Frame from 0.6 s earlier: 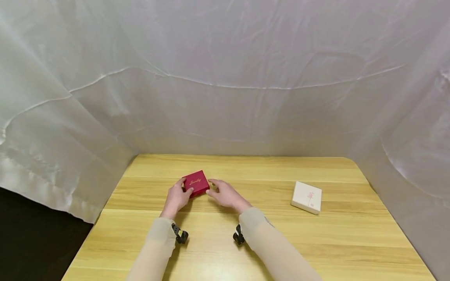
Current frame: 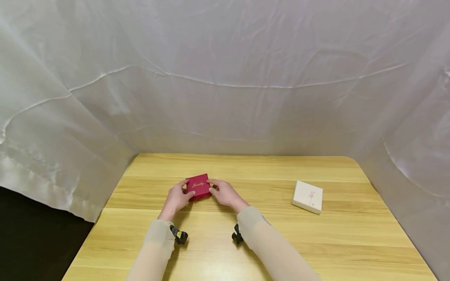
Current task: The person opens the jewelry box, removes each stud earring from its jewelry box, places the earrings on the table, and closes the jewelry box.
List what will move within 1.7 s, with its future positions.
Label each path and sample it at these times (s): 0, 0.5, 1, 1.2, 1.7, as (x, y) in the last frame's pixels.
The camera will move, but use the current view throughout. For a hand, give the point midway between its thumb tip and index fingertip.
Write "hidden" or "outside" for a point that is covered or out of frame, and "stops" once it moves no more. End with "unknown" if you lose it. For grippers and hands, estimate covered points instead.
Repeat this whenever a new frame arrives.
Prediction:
red jewelry box lid with gold lettering: (198, 185) (202, 187) (211, 191) (217, 195) (226, 204)
red jewelry box base with black insert: (200, 194) (203, 196) (211, 201) (218, 204) (227, 215)
left hand: (193, 185) (196, 188) (205, 191) (211, 194) (220, 204)
right hand: (209, 183) (211, 187) (221, 190) (227, 193) (237, 203)

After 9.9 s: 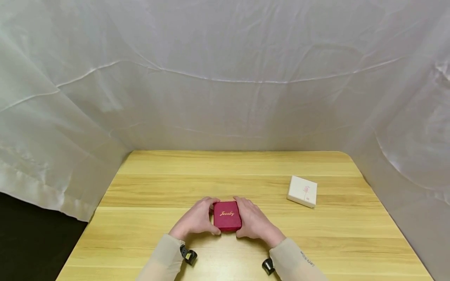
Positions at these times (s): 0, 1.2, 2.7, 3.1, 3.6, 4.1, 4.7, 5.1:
red jewelry box lid with gold lettering: (227, 214) (226, 213) (227, 213) (227, 213) (227, 214) (226, 212) (209, 200) (201, 189)
left hand: (222, 217) (222, 216) (221, 216) (221, 215) (222, 215) (220, 213) (203, 203) (197, 192)

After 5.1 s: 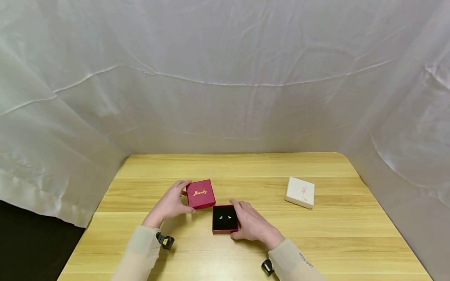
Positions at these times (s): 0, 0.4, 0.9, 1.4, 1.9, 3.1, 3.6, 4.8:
red jewelry box lid with gold lettering: (200, 192) (198, 186) (197, 182) (196, 180) stops
left hand: (195, 195) (194, 189) (192, 184) (190, 182) (190, 182) (216, 211) (221, 216) (222, 218)

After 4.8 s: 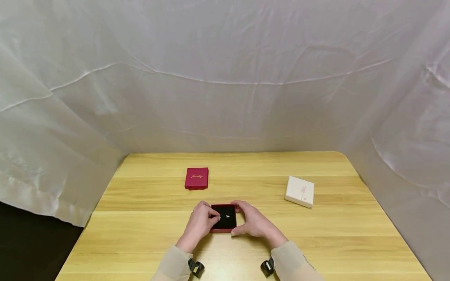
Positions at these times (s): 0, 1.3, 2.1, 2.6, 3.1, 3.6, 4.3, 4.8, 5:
small silver stud earring: (219, 217) (202, 209) (173, 195) stops
left hand: (221, 218) (202, 209) (173, 196) (171, 196) (171, 196) (169, 188) (206, 204) (222, 213) (224, 215)

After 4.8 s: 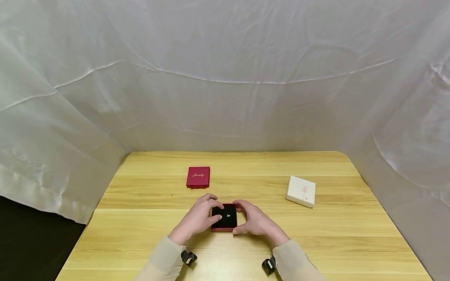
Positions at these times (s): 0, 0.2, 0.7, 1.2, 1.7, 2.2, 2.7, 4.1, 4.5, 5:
small silver stud earring: (229, 215) (229, 215) (229, 215) (229, 215) (228, 215) (228, 216) (226, 216) (174, 198) (175, 195) (177, 194)
left hand: (223, 212) (225, 214) (228, 214) (229, 216) (230, 217) (229, 217) (227, 218) (175, 199) (175, 195) (178, 195)

